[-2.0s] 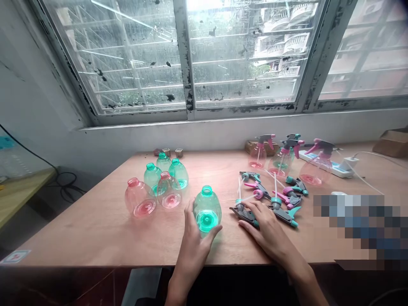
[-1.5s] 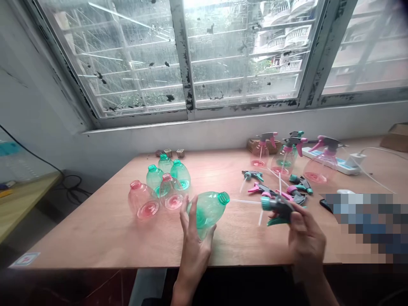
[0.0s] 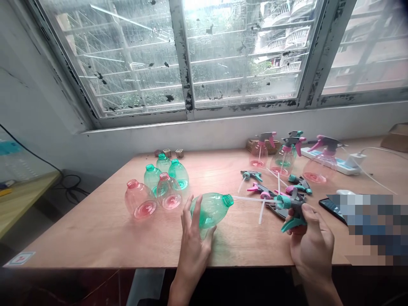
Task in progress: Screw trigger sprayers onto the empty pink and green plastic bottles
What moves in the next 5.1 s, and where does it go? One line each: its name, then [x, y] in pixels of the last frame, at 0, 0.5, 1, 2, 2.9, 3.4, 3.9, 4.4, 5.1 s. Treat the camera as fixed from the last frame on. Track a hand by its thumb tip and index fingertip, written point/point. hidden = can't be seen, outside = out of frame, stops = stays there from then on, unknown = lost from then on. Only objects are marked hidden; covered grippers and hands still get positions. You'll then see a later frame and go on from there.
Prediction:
green translucent plastic bottle: [212, 209] [210, 208] [222, 211] [224, 217] [226, 215] [227, 213] [226, 216] stops
grey and teal trigger sprayer: [295, 212] [295, 212] [265, 217] [268, 232] [269, 229] stops
left hand: [209, 223]/[202, 195] [208, 222]/[194, 195] [226, 228]/[200, 196] [227, 235]/[207, 198] [223, 231]/[207, 199] [221, 229]/[207, 197] [223, 232]/[206, 199] [219, 231]/[206, 197] [220, 230]/[206, 198]
right hand: [303, 204]/[296, 207] [304, 204]/[298, 207] [256, 216]/[258, 208] [249, 230]/[249, 225] [251, 229]/[252, 221] [251, 227]/[253, 221] [250, 232]/[250, 223] stops

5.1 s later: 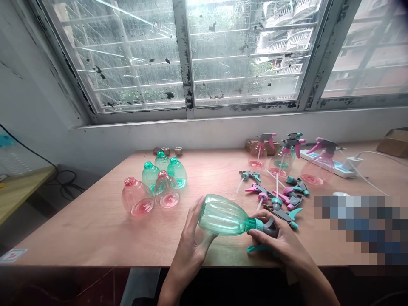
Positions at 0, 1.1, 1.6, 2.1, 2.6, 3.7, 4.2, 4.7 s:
left hand: [218, 230]/[204, 198] [223, 231]/[206, 196] [227, 235]/[211, 200] [225, 235]/[206, 199] [226, 239]/[204, 198] [225, 234]/[212, 204] [225, 236]/[204, 197] [223, 234]/[207, 198]

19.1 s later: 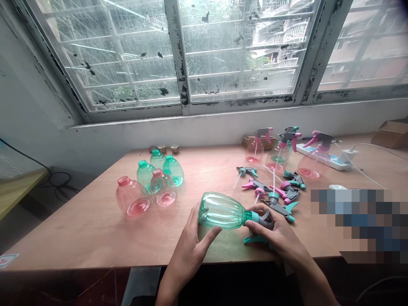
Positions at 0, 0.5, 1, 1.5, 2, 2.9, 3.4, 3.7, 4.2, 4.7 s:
left hand: [219, 224]/[208, 197] [218, 223]/[208, 196] [218, 223]/[210, 200] [218, 224]/[208, 197] [219, 224]/[207, 197] [218, 224]/[206, 196] [217, 225]/[204, 195] [216, 225]/[204, 195] [221, 232]/[205, 197] [217, 230]/[199, 196]

